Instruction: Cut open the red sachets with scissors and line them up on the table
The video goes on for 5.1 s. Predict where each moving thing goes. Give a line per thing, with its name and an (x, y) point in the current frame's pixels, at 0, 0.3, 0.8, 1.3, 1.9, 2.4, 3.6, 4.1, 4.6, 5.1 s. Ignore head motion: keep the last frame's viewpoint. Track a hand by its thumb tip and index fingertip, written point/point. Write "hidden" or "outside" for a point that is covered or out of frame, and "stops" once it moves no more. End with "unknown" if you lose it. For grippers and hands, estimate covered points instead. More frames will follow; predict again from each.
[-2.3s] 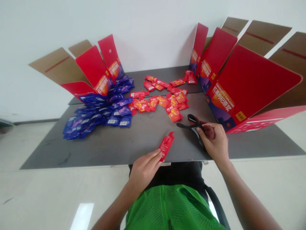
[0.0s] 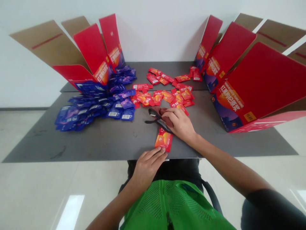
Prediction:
brown and grey cloth with black trim: (161, 119) (155, 133) (150, 140) (159, 114) (163, 112) (209, 132) hidden hidden hidden (218, 137)
red sachet: (164, 139) (162, 146) (166, 128) (164, 137) (164, 137) (167, 138) (202, 74) (203, 77) hidden hidden
red sachet: (182, 110) (182, 110) (182, 110) (182, 110) (182, 110) (182, 110) (182, 110) (182, 110) (181, 110) (182, 125)
left hand: (163, 160)/(168, 155) (163, 160)/(167, 156) (163, 159)/(167, 156) (163, 159)/(167, 155) (164, 160)/(167, 154) (169, 159)/(169, 148) (203, 66)/(202, 69) (204, 76)/(201, 78) (184, 115)/(182, 105) (190, 144)/(189, 131)
right hand: (164, 122)/(161, 119) (159, 135)/(155, 133) (157, 140)/(151, 138) (163, 117)/(158, 115) (167, 113)/(163, 111) (211, 134)/(214, 130) unknown

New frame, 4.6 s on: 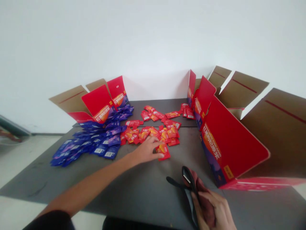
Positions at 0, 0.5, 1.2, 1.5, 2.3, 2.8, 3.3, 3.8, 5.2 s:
brown and grey cloth with black trim: hidden (195, 195) (154, 187) (150, 165) (135, 184) (138, 176) (146, 166) (148, 158) (151, 155)
red sachet: (163, 151) (159, 171) (149, 195) (151, 191) (149, 208) (148, 203) (150, 194) (150, 190) (150, 190)
left hand: (164, 156)/(164, 144) (163, 201)/(166, 179) (143, 225)/(151, 213) (142, 223)/(152, 213) (140, 227)/(150, 216) (141, 226)/(150, 217) stops

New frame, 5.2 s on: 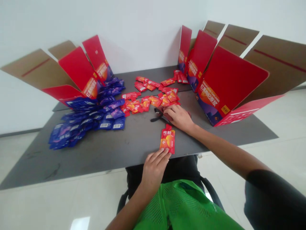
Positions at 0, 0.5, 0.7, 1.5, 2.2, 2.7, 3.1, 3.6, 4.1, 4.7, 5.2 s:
brown and grey cloth with black trim: (162, 116) (192, 124) (196, 123) (194, 124) (165, 126) (163, 128) (156, 141) (153, 142) (148, 145) (156, 128) (166, 119)
red sachet: (167, 140) (168, 142) (168, 143) (167, 141) (164, 143) (163, 145) (166, 138) (171, 130) (171, 131) (162, 146) (164, 141)
left hand: (168, 160)/(172, 154) (174, 159)/(172, 147) (174, 159)/(172, 150) (161, 149)/(160, 144) (163, 160)/(165, 152) (162, 161)/(165, 152) (162, 161)/(165, 154) (162, 160)/(165, 155) (161, 161)/(164, 157) (161, 160)/(165, 154) (162, 161)/(165, 153)
right hand: (166, 116)/(164, 115) (193, 124)/(196, 122) (196, 123)/(200, 121) (195, 124)/(198, 121) (169, 128)/(168, 125) (165, 130)/(164, 126) (162, 140)/(159, 137) (157, 142)/(153, 139) (155, 142)/(150, 138) (159, 130)/(156, 126) (169, 120)/(168, 117)

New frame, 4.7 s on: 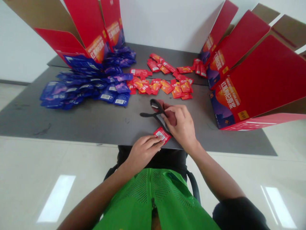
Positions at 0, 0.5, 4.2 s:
brown and grey cloth with black trim: (163, 115) (175, 108) (205, 129)
red sachet: (163, 135) (167, 130) hidden
right hand: (166, 118)/(164, 112) (178, 110)/(177, 107) (207, 131)/(208, 126)

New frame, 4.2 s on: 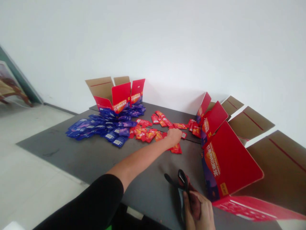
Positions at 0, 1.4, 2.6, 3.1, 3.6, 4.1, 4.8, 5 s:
brown and grey cloth with black trim: (185, 195) (157, 175) (122, 183) (124, 176) (137, 162) (138, 161) (121, 178) (141, 158)
red sachet: (176, 149) (141, 184) (147, 172) (144, 180) (139, 189) (140, 189) (149, 170) (141, 185)
right hand: (186, 198)/(191, 192) (157, 178)/(161, 174) (129, 185)/(126, 179) (131, 178)/(128, 173) (138, 166)/(136, 161) (139, 163)/(138, 160) (128, 181)/(125, 176) (144, 161)/(143, 158)

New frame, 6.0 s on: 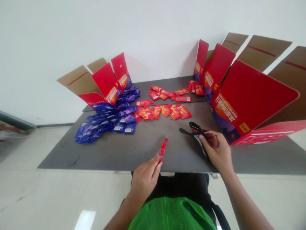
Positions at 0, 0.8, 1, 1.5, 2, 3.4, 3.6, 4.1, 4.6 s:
brown and grey cloth with black trim: (201, 137) (192, 136) (158, 148) (155, 136) (152, 134) (145, 149) (153, 132) (177, 128) (198, 146)
red sachet: (163, 150) (161, 146) (156, 153) (158, 152) (158, 152) (162, 136) (158, 149) (161, 147) (165, 143)
left hand: (159, 165)/(162, 159) (163, 170)/(162, 161) (163, 172)/(163, 164) (162, 173)/(162, 165) (162, 172)/(162, 165) (162, 172)/(162, 167) (162, 173)/(162, 166) (167, 168)/(164, 151) (155, 151)/(160, 145)
right hand: (201, 137)/(205, 134) (191, 136)/(195, 133) (163, 148)/(162, 144) (159, 139)/(157, 136) (156, 136)/(153, 134) (150, 148)/(146, 146) (157, 132)/(155, 131) (179, 129)/(180, 126) (200, 145)/(200, 143)

